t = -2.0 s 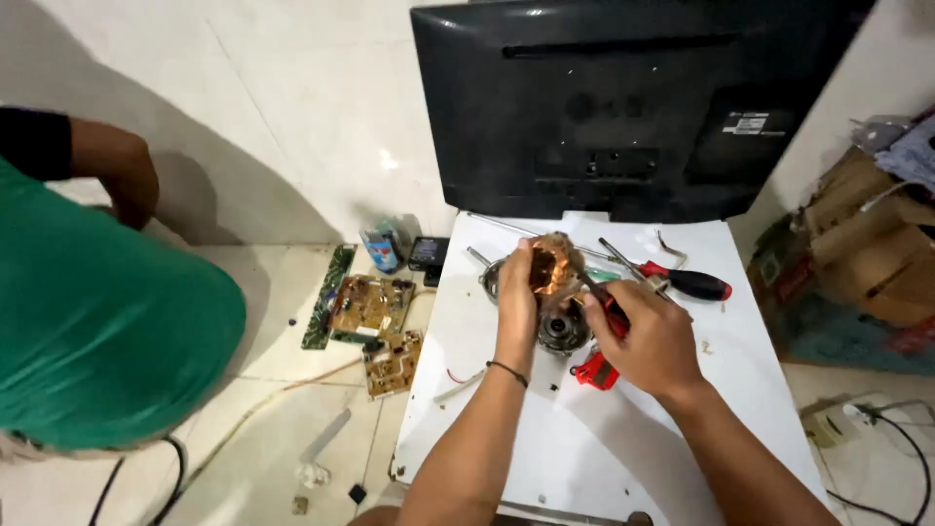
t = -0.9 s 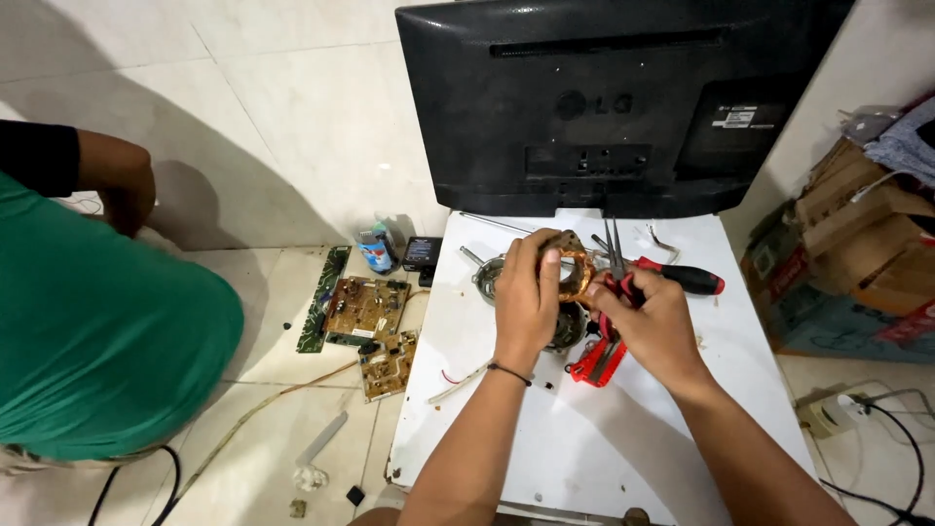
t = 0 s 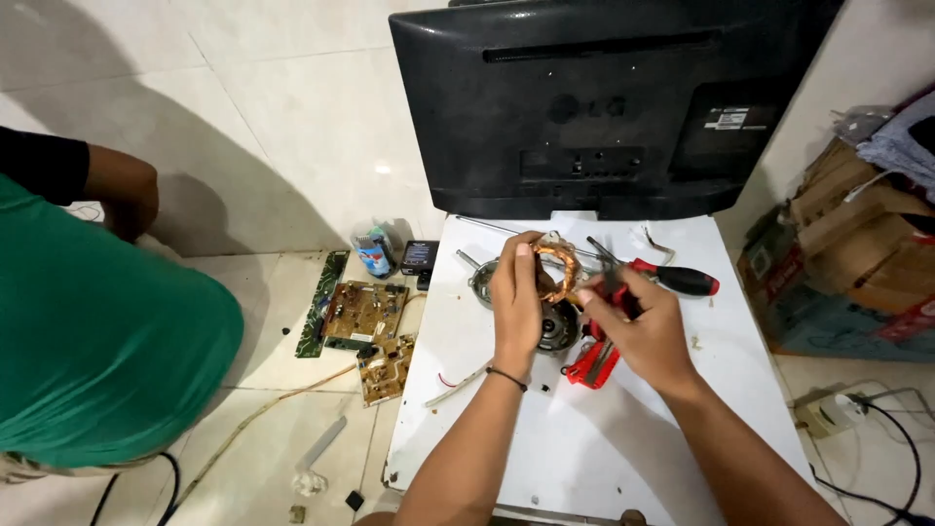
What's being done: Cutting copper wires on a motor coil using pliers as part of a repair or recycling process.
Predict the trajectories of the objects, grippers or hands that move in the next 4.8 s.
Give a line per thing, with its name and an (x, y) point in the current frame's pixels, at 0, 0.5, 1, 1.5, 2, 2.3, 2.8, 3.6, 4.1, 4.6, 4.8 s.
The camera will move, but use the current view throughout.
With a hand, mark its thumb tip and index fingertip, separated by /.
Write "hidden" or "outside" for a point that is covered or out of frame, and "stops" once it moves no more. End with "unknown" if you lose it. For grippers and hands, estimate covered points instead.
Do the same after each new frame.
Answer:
motor stator with copper windings: (554, 269) (573, 281) (572, 276) (575, 279) (562, 283) (563, 287) (558, 284) (522, 252) (561, 262) (533, 259) (528, 259)
red-handled needle-nose pliers: (615, 286) (636, 276) (639, 272) (629, 276) (625, 285) (624, 285) (617, 288) (595, 284) (622, 266) (598, 285) (590, 295)
left hand: (520, 245)/(545, 236) (562, 261)/(567, 239) (555, 256)/(561, 240) (551, 252)/(565, 241) (536, 251)/(561, 252) (548, 253)/(567, 257) (542, 251)/(559, 252) (501, 236)/(507, 218) (589, 273)/(555, 212) (548, 265)/(500, 215) (535, 260)/(497, 217)
right hand: (580, 302)/(584, 295) (601, 280)/(601, 274) (606, 281)/(609, 275) (601, 285)/(601, 291) (591, 297)/(590, 291) (588, 297)/(588, 293) (593, 301)/(591, 291) (583, 293)/(582, 287) (584, 280)/(590, 276) (571, 302)/(578, 302) (567, 312)/(571, 305)

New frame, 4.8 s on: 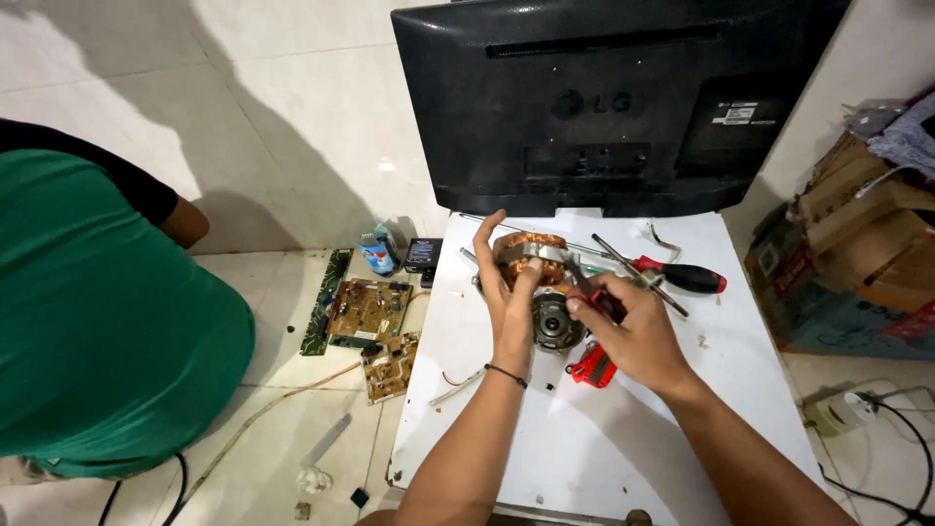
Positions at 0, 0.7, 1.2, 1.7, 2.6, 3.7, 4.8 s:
red-handled needle-nose pliers: (593, 294) (612, 274) (601, 283) (606, 280) (591, 295) (623, 276) (603, 287)
left hand: (537, 258)/(500, 215) (507, 240)/(512, 222) (543, 244)/(533, 220) (565, 251)/(543, 226) (532, 241)/(544, 239) (519, 239)/(532, 264) (502, 241)/(524, 249)
right hand: (570, 311)/(574, 304) (599, 282)/(606, 263) (591, 291)/(603, 268) (598, 285)/(613, 285) (578, 302)/(594, 333) (610, 287)/(625, 290) (599, 298)/(600, 270)

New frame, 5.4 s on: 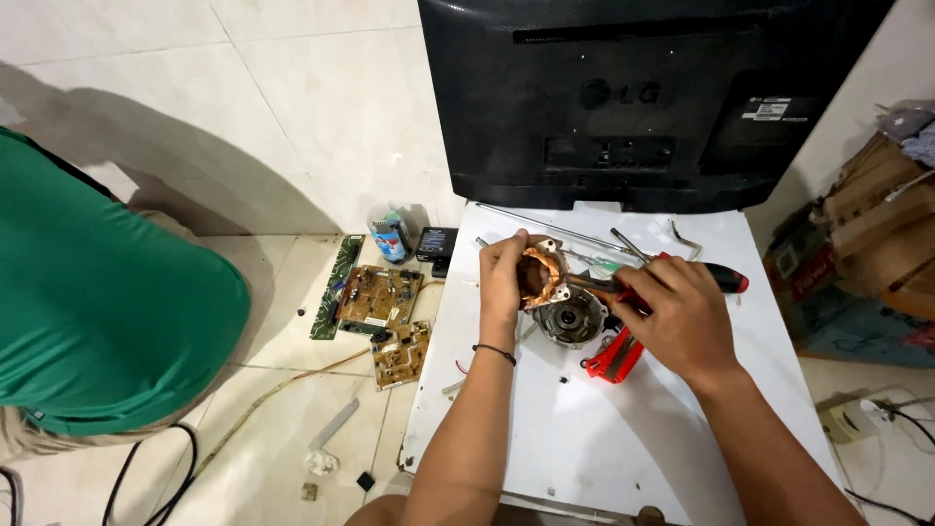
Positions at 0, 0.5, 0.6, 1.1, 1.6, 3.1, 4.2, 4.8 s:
motor stator with copper windings: (541, 273) (543, 281) (543, 281) (542, 281) (540, 282) (557, 272) (577, 266) (577, 267)
left hand: (522, 232)/(542, 241) (534, 241)/(549, 252) (534, 241)/(548, 253) (529, 242)/(540, 254) (544, 240)/(536, 252) (528, 237)/(551, 239) (546, 242)/(565, 236) (556, 250)/(567, 236)
right hand: (619, 300)/(622, 275) (623, 308)/(627, 290) (617, 311)/(624, 293) (618, 312)/(623, 291) (600, 317)/(614, 300) (605, 300)/(617, 288) (615, 299)/(630, 288) (587, 301)/(615, 243)

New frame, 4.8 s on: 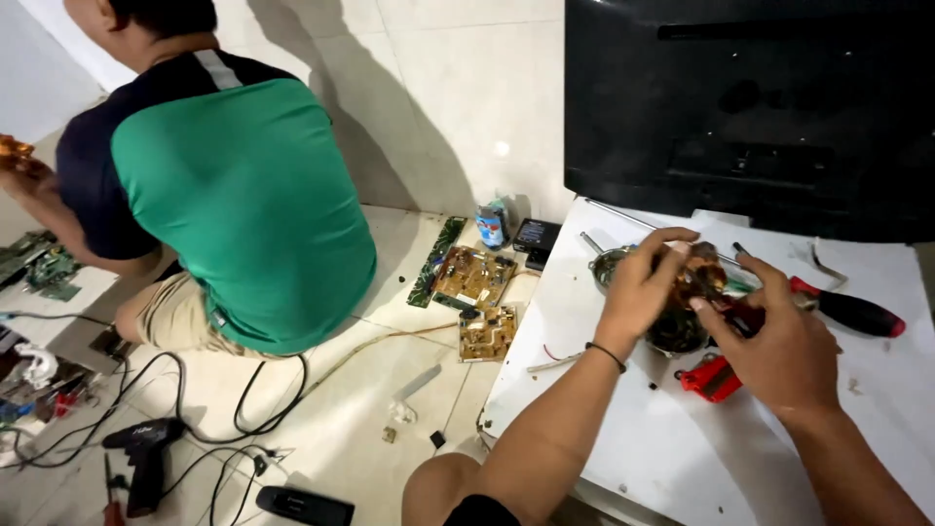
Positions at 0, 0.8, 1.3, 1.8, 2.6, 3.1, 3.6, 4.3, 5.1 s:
motor stator with copper windings: (700, 273) (721, 271) (710, 272) (718, 273) (702, 260) (687, 261) (705, 277) (656, 251) (653, 252)
red-handled needle-nose pliers: (742, 308) (762, 297) (754, 304) (776, 278) (768, 285) (749, 298) (761, 288) (730, 307) (725, 304)
left hand: (680, 250)/(694, 238) (700, 270)/(711, 235) (696, 267)/(699, 226) (722, 287)/(707, 222) (680, 250)/(691, 210) (652, 236)/(683, 207) (673, 236)/(717, 224) (622, 231)/(648, 217) (618, 234)/(647, 225)
right hand: (704, 311)/(749, 255) (715, 306)/(757, 246) (726, 314)/(756, 250) (747, 294)/(762, 261) (727, 290)/(750, 266) (706, 300)/(740, 255) (723, 293)/(735, 272) (718, 311)/(731, 288) (734, 320)/(744, 290)

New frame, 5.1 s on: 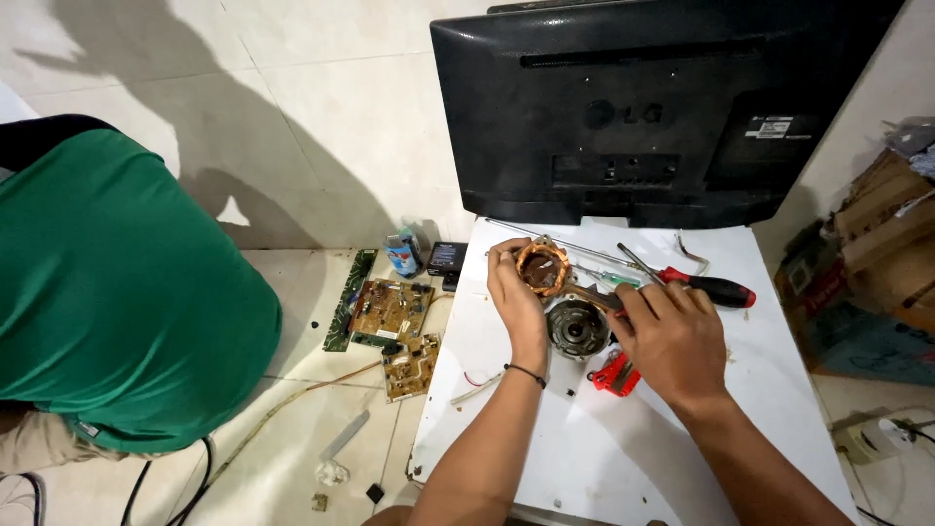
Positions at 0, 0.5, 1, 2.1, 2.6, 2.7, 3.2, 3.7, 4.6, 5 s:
motor stator with copper windings: (542, 267) (545, 269) (543, 272) (554, 276) (554, 277) (553, 277) (550, 274) (556, 279) (560, 291) (567, 307)
red-handled needle-nose pliers: (612, 304) (615, 307) (616, 308) (616, 317) (622, 312) (624, 310) (623, 307) (628, 302) (634, 315) (634, 330)
left hand: (508, 255)/(533, 243) (516, 255)/(540, 245) (509, 255)/(532, 244) (526, 253)/(552, 248) (519, 262)/(546, 247) (522, 266)/(545, 248) (527, 274)/(535, 249) (535, 276)/(544, 252) (540, 254)/(577, 256) (567, 261)/(576, 272)
right hand: (622, 316)/(624, 289) (621, 321)/(627, 299) (615, 321)/(625, 299) (619, 332)/(630, 310) (610, 319)/(627, 306) (609, 317)/(626, 307) (614, 313)/(630, 303) (616, 310)/(636, 297) (618, 326)/(634, 310) (607, 346)/(620, 328)

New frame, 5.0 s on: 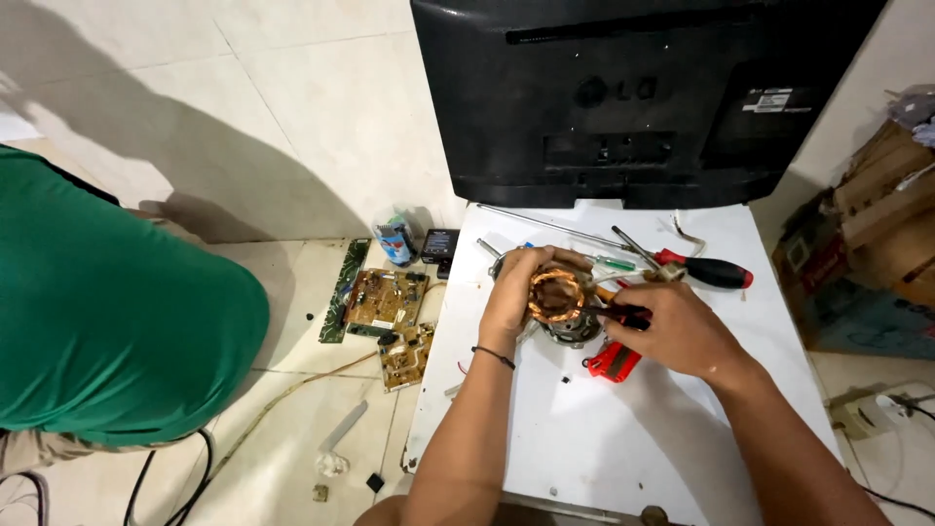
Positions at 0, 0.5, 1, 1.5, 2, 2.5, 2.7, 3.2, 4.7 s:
red-handled needle-nose pliers: (625, 314) (618, 317) (614, 315) (616, 313) (618, 312) (616, 317) (612, 319) (618, 316) (654, 277)
left hand: (557, 246)/(566, 256) (547, 255)/(579, 265) (547, 255)/(578, 261) (546, 252)/(576, 259) (536, 248)/(567, 253) (534, 247)/(569, 255) (548, 243)/(551, 250) (548, 250)/(572, 257) (528, 239)/(564, 244)
right hand: (599, 331)/(612, 312) (599, 330)/(616, 310) (599, 326)/(612, 310) (600, 324)/(625, 312) (602, 320)/(619, 308) (601, 326)/(614, 311) (598, 334)/(615, 321) (606, 330)/(627, 314) (649, 265)/(629, 281)

